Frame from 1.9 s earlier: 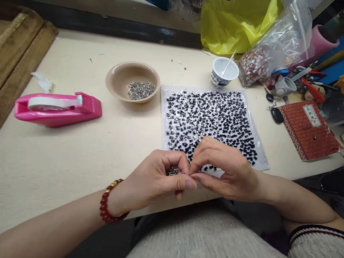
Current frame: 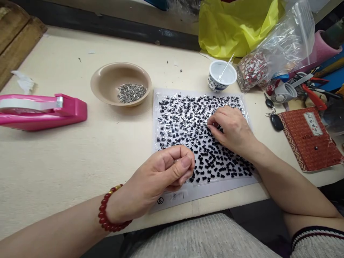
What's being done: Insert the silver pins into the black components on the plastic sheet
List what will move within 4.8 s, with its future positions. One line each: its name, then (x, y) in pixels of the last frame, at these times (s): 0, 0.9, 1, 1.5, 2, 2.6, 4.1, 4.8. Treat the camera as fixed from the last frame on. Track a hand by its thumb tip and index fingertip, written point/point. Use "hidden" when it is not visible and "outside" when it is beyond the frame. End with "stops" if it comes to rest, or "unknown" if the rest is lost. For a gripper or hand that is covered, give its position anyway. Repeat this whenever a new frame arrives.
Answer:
handful of silver pins: hidden (183, 173) (184, 172) (180, 172) (176, 172) hidden hidden hidden
left hand: (195, 156)/(191, 171) (208, 173)/(201, 182) (207, 171)/(203, 181) (199, 161)/(195, 176) (201, 170)/(195, 185) (200, 169)/(185, 189) (201, 167)/(184, 191) (202, 171)/(185, 190)
right hand: (211, 123)/(212, 127) (207, 178)/(207, 178) (210, 171)/(210, 173) (221, 124)/(220, 127) (217, 126)/(219, 128) (221, 126)/(222, 126) (212, 120)/(214, 123) (212, 121)/(214, 124)

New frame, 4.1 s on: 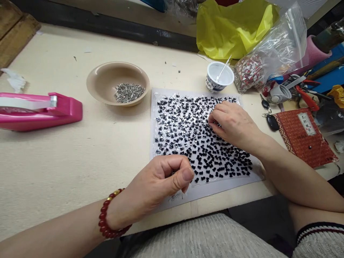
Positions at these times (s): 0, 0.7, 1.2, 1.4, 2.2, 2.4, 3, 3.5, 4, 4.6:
handful of silver pins: hidden hidden hidden hidden (178, 193) (178, 192) (177, 166) (174, 168) (173, 170) (176, 178)
left hand: (200, 167)/(183, 191) (201, 170)/(184, 190) (201, 170)/(185, 191) (202, 170)/(184, 190) (211, 222)/(199, 216) (213, 222)/(181, 211) (196, 160)/(191, 171) (199, 164)/(200, 174) (199, 169)/(190, 180) (205, 193)/(189, 191)
right hand: (210, 120)/(212, 123) (210, 121)/(212, 124) (211, 120)/(212, 124) (210, 120)/(212, 124) (195, 207)/(187, 201) (194, 207)/(192, 202) (210, 127)/(210, 132) (208, 128)/(209, 131) (208, 127)/(209, 131) (197, 185)/(193, 183)

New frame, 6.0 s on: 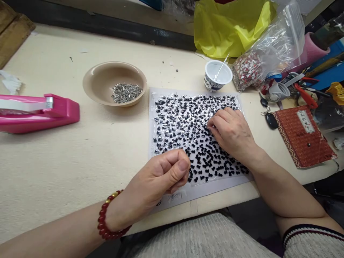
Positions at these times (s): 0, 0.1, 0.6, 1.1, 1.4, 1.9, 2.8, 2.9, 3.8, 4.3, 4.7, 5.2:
left hand: (190, 156)/(183, 178) (193, 160)/(186, 176) (204, 178)/(186, 185) (187, 158)/(193, 168) (190, 153)/(192, 164) (188, 156)/(190, 170) (190, 157)/(194, 164) (191, 157)/(194, 164) (197, 164)/(193, 170) (200, 175)/(186, 182) (199, 173)/(191, 179) (197, 165)/(192, 179)
right hand: (210, 124)/(211, 127) (209, 124)/(211, 127) (200, 179)/(198, 174) (216, 135)/(217, 140) (214, 127)/(215, 131) (213, 127)/(215, 131) (214, 127)/(215, 131) (214, 128)/(215, 131) (215, 130)/(215, 130) (190, 193)/(195, 175) (201, 181)/(198, 178) (194, 176)/(199, 176)

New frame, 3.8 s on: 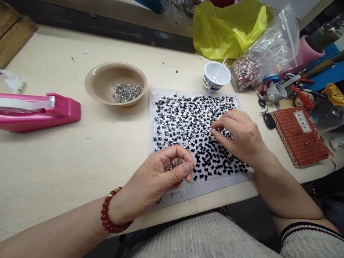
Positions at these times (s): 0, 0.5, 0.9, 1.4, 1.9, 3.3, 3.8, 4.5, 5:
left hand: (196, 162)/(192, 168) (199, 172)/(185, 179) (197, 170)/(190, 176) (196, 163)/(191, 176) (200, 166)/(188, 179) (198, 167)/(191, 175) (197, 162)/(192, 166) (183, 150)/(197, 157) (194, 159)/(187, 176)
right hand: (214, 129)/(214, 129) (189, 189)/(194, 172) (200, 178)/(197, 175) (193, 174)/(198, 173) (197, 171)/(199, 166) (202, 132)/(204, 136) (200, 148)/(202, 146) (212, 134)/(212, 138) (208, 132)/(209, 136)

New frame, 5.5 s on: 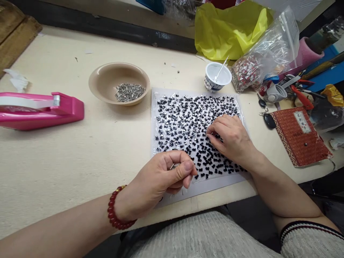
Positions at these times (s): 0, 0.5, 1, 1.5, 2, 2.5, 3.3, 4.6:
handful of silver pins: (174, 166) (177, 178) (176, 186) (171, 169) (167, 165) (167, 168) (173, 179) hidden
left hand: (199, 160)/(193, 176) (210, 193)/(190, 194) (210, 214)/(185, 202) (202, 176)/(188, 183) (196, 166)/(191, 176) (197, 172)/(188, 184) (205, 197)/(179, 201) (189, 148)/(194, 156)
right hand: (209, 132)/(211, 136) (204, 166)/(202, 161) (201, 205)/(199, 201) (219, 127)/(219, 131) (212, 129)/(211, 134) (211, 129)/(212, 132) (195, 190)/(193, 185) (214, 129)/(214, 133)

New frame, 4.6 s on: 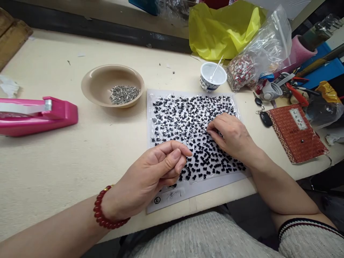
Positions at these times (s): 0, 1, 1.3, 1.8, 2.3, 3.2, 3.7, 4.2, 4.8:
handful of silver pins: hidden (166, 162) (166, 166) (167, 165) (170, 168) (176, 175) (178, 177) (186, 173) (173, 168)
left hand: (185, 149)/(190, 157) (164, 137)/(169, 150) (165, 141)/(171, 155) (168, 144)/(173, 153) (173, 144)/(179, 150) (202, 176)/(196, 184) (202, 179)/(196, 187) (191, 161)/(203, 171) (197, 167)/(193, 171)
right hand: (211, 129)/(211, 133) (181, 194)/(175, 191) (169, 185)/(168, 185) (174, 182)/(171, 180) (192, 202)/(193, 202) (202, 180)/(200, 188) (203, 185)/(202, 187) (217, 150)/(217, 156) (215, 127)/(214, 130)

